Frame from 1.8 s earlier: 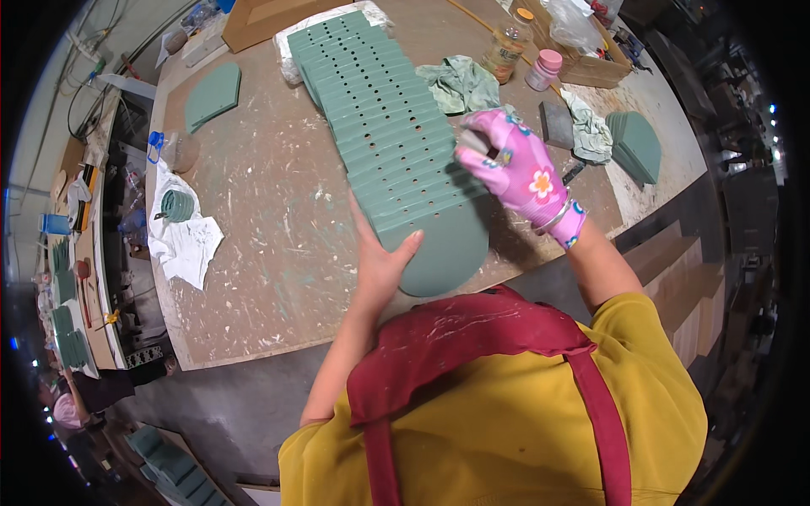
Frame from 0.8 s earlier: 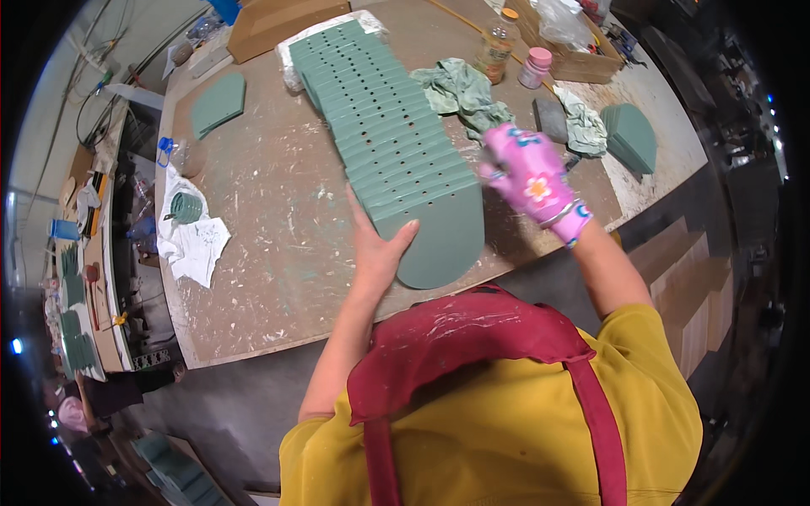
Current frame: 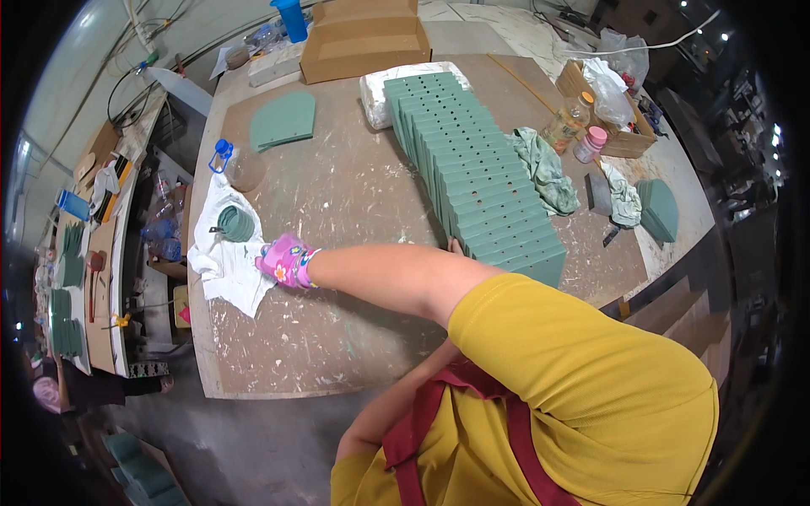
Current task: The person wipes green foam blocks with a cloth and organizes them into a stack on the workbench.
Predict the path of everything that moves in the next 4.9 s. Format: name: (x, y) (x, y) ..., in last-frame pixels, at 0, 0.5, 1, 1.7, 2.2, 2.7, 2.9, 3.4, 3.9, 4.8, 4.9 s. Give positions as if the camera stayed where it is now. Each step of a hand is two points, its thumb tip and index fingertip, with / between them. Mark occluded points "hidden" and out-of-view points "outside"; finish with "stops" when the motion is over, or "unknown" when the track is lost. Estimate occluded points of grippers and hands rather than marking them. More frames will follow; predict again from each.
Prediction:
row of green arch-shaped boards: (475, 177) (475, 201) (473, 205) (462, 186) (470, 199) (469, 204) (470, 190) (470, 203) (484, 209) (469, 201) (466, 204)
pale green wiping cloth: (544, 171) (544, 171) (569, 181) (519, 220) (528, 212) (533, 259) (525, 230) (555, 225) (580, 226) (517, 226) (530, 214)
small grey sanding block: (263, 259) (275, 272) stops
left hand: (504, 302)/(487, 275) (494, 287)/(438, 241) (490, 286)/(427, 238) (498, 284)/(461, 238) (495, 285)/(443, 243) (496, 281)/(438, 240) (481, 282)/(443, 241) (495, 290)/(440, 244) (501, 287)/(452, 244) (487, 293)/(427, 257) (498, 292)/(438, 257)
right hand: (267, 263)/(269, 255) (545, 163)/(558, 133) (604, 198)/(596, 168) (461, 269)/(445, 244) (513, 263)/(500, 249) (526, 241)/(516, 215) (475, 267)/(468, 254) (559, 205)/(542, 184) (594, 178)/(582, 170) (455, 279)/(445, 269) (501, 260)/(486, 249)

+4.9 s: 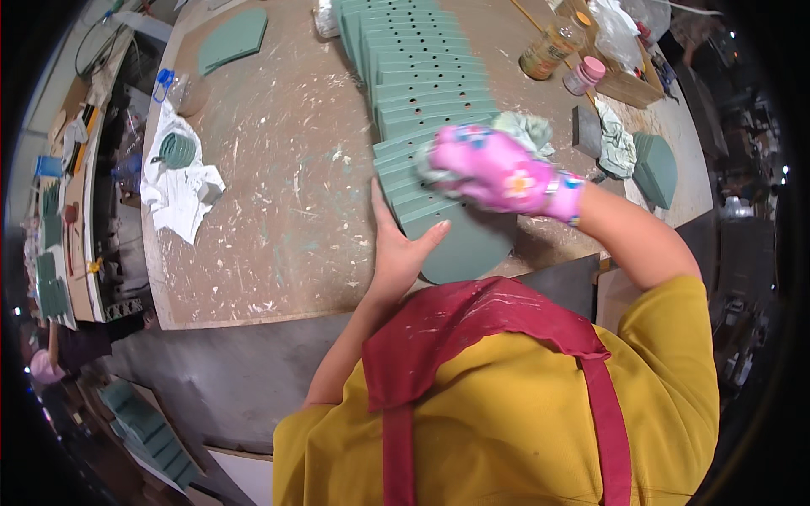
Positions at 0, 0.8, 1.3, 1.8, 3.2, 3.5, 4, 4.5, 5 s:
row of green arch-shaped boards: (421, 116) (436, 112) (433, 122) (436, 124) (430, 119) (442, 121) stops
pale green wiping cloth: (496, 137) (510, 149) (493, 166) (475, 159) (500, 117) (540, 168) (539, 158) (535, 175) (513, 160)
left hand: (448, 224)/(385, 175) (450, 220)/(389, 168) (445, 222)/(380, 173) (453, 222)/(396, 166) (448, 212)/(393, 163) (447, 214)/(390, 163) (444, 210)/(384, 158) (445, 213)/(375, 138) (423, 186)/(382, 138)
right hand: (451, 186)/(431, 170) (458, 209)/(436, 174) (499, 168)/(482, 149) (475, 162)/(466, 151) (486, 64)/(466, 50) (561, 149)/(554, 135) (556, 171)/(551, 157) (544, 188)/(525, 164) (517, 175)/(513, 143)

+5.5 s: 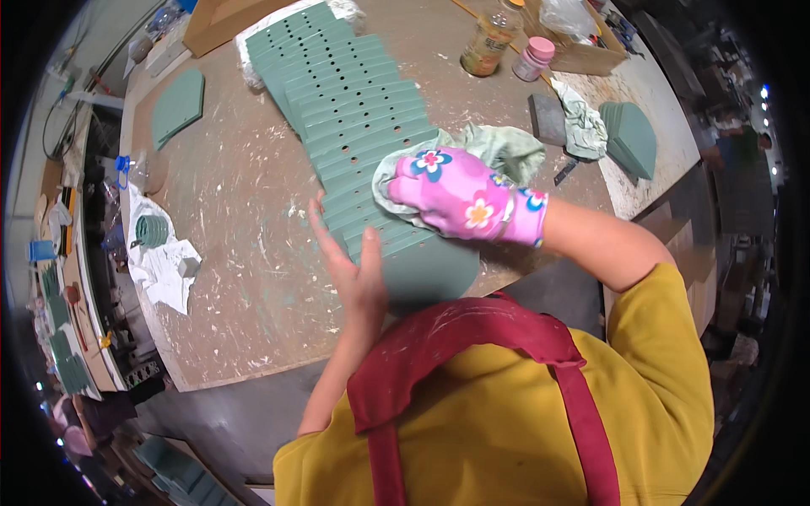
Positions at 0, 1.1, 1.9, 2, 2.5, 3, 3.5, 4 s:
row of green arch-shaped boards: (364, 139) (380, 136) (375, 141) (372, 120) (372, 128) (361, 149) (363, 141) (369, 142)
pale green wiping cloth: (475, 154) (509, 161) (453, 165) (496, 144) (500, 170) (503, 158) hidden hidden
left hand: (371, 228)/(317, 193) (397, 231)/(389, 193) (399, 233)/(392, 196) (394, 234)/(385, 202) (411, 233)/(395, 195) (412, 203)/(391, 186) (406, 198)/(389, 176) (418, 206)/(396, 180)
right hand: (419, 210)/(385, 190) (500, 142)/(485, 124) (464, 175)/(440, 161) (430, 189)/(412, 172) (520, 168)/(502, 154) (485, 147)/(483, 114) unknown

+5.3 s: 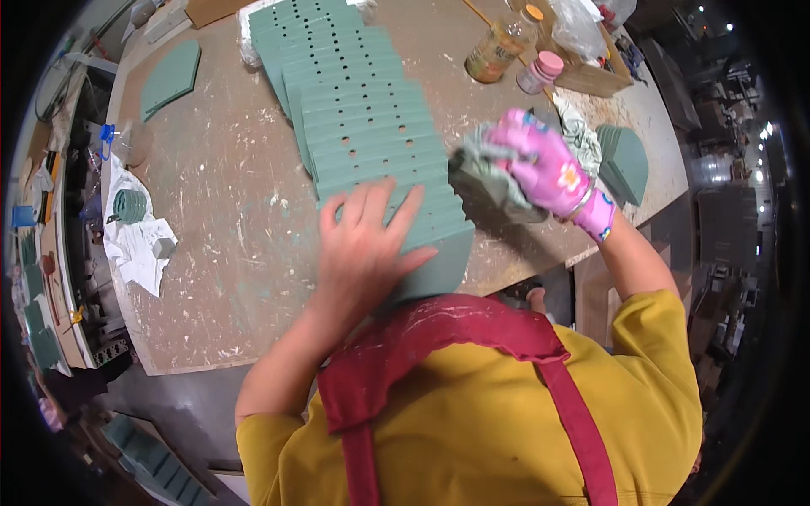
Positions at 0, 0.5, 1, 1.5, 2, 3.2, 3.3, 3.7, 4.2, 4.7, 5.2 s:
row of green arch-shaped boards: (373, 145) (369, 133) (364, 151) (340, 121) (370, 147) (370, 137) (373, 156) (333, 157) (371, 141) (361, 139) (361, 161)
pale green wiping cloth: (494, 177) (476, 225) (430, 135) (410, 126) (457, 153) (337, 128) (314, 136) (414, 171) (483, 108) (370, 108) (338, 137)
left hand: (427, 250)/(411, 189) (421, 245)/(437, 185) (384, 256)/(296, 201) (389, 255)/(333, 203) (382, 254)/(314, 198) (337, 196)/(330, 166) (330, 192)/(320, 165) (301, 169)/(304, 151) (320, 154)/(305, 128) (331, 171)/(301, 133) (334, 165)/(298, 130)
right hand: (497, 171)/(478, 154) (470, 220)/(454, 201) (440, 140)/(418, 106) (351, 209)/(319, 179) (450, 154)/(444, 134) (273, 185)/(257, 170) (292, 119)/(271, 99) (403, 128)/(396, 108) (472, 63)/(461, 45) (303, 150)/(278, 132) (301, 117)/(286, 101)

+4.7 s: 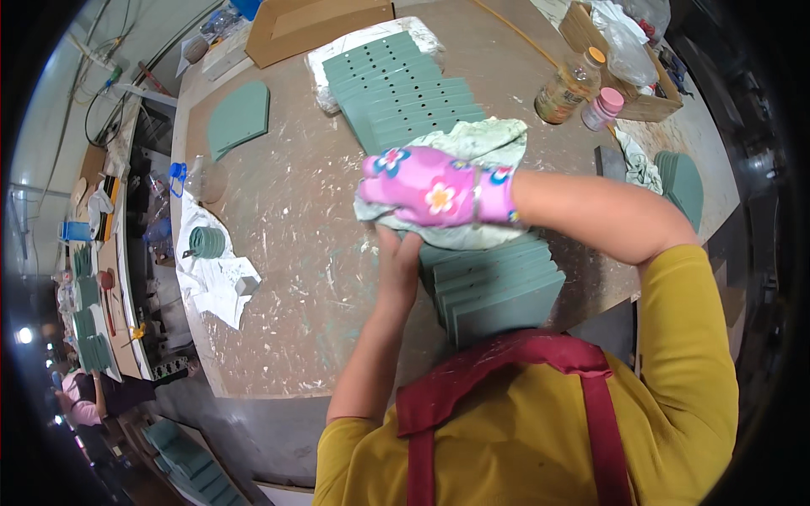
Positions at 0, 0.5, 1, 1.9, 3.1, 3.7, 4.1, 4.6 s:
row of green arch-shaped boards: (449, 190) (450, 212) (459, 214) (442, 192) (455, 197) (451, 181) (472, 177) (461, 188)
pale green wiping cloth: (462, 164) (434, 194) (418, 166) (476, 112) (444, 122) (530, 117) (480, 99) (438, 143)
left hand: (423, 222)/(388, 182) (426, 216)/(386, 179) (411, 216)/(391, 185) (391, 155)/(369, 142) (404, 139)/(373, 136) (416, 141)/(391, 136) (450, 145)/(391, 116) (437, 165)/(397, 131)
right hand: (399, 204)/(374, 186) (398, 174)/(380, 156) (407, 133)/(382, 118) (429, 159)/(408, 136) (454, 140)/(431, 117) (505, 111)/(497, 103) (452, 78)/(424, 65) (413, 142)/(377, 121)

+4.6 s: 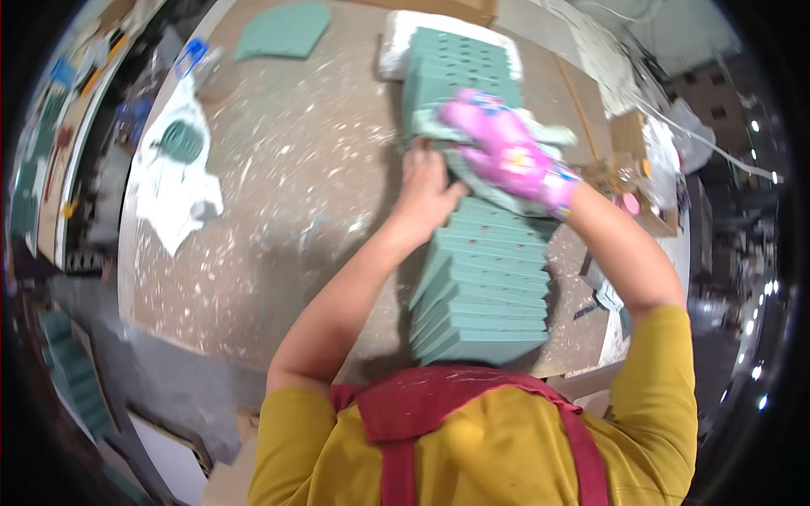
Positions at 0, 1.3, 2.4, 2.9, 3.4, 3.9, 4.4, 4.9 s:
row of green arch-shaped boards: (481, 215) (493, 198) (491, 198) (494, 194) (492, 187) (486, 194) (478, 185) (474, 182)
pale green wiping cloth: (487, 164) (567, 193) (505, 131) (530, 99) (570, 130) (559, 190) (547, 182) (527, 110)
left hand: (466, 182)/(446, 129) (459, 181)/(429, 127) (447, 175)/(404, 124) (452, 162)/(402, 98) (473, 149)/(469, 94) (448, 114)/(410, 71) (433, 104)/(398, 84) (450, 89)/(411, 59)
right hand: (464, 150)/(442, 111) (554, 140)/(545, 126) (489, 88)/(476, 82) (565, 64)/(550, 47) (603, 106)/(597, 95) (579, 186)/(572, 168) (568, 162)/(562, 141) (532, 99)/(524, 79)

